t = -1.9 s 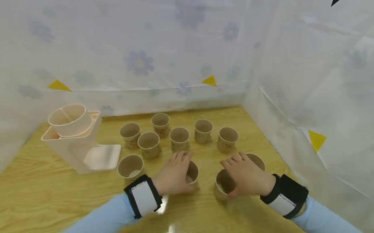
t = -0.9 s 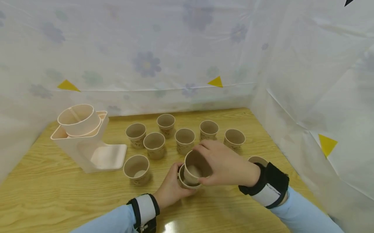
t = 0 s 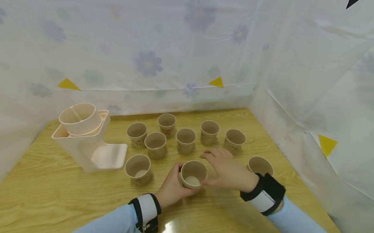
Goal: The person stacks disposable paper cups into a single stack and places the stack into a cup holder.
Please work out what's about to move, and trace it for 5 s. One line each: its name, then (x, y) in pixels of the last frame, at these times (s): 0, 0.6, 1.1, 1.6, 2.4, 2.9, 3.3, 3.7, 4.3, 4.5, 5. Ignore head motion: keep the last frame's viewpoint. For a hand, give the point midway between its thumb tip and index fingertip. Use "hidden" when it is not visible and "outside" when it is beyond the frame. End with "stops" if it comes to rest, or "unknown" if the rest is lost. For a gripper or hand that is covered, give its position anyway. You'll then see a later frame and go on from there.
brown paper cup: (259, 168) (252, 170) (239, 155) (200, 164) (190, 174) (193, 173) (193, 172) (194, 173) hidden hidden hidden
brown paper cup: (234, 140) (234, 140) (234, 140) (234, 140) (234, 140) (234, 140) (231, 141) (232, 139) (206, 155) (199, 165) (192, 174)
right hand: (204, 168) (250, 164) (236, 153) (197, 163) (188, 175) (226, 128) (235, 133) (236, 130) (206, 154) (198, 165) (192, 171)

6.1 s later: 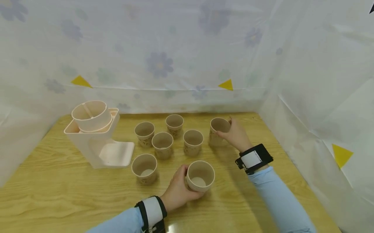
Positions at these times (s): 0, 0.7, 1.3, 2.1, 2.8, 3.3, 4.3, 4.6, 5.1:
brown paper cup: (219, 131) (204, 163) (201, 170) (201, 174) (201, 174) (200, 176) hidden hidden hidden
brown paper cup: (193, 142) (193, 142) (193, 142) (193, 142) (197, 139) (211, 152) (201, 174) stops
right hand: (225, 123) (210, 152) (205, 164) (200, 137) (201, 134) (217, 146) (204, 172) (205, 177) (201, 181)

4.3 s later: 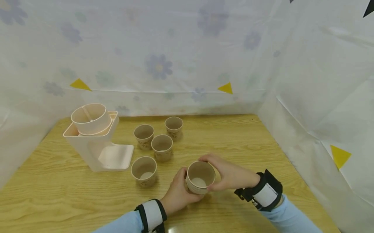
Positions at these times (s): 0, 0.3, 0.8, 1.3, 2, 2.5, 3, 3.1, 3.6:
brown paper cup: (144, 171) (144, 171) (144, 171) (147, 170) (163, 154) (202, 162) (204, 171) (203, 173) (200, 175)
left hand: (201, 183) (201, 183) (195, 180) (153, 164) (164, 147) (204, 155) (206, 167) (205, 169) (187, 147)
right hand: (204, 174) (205, 179) (201, 183) stops

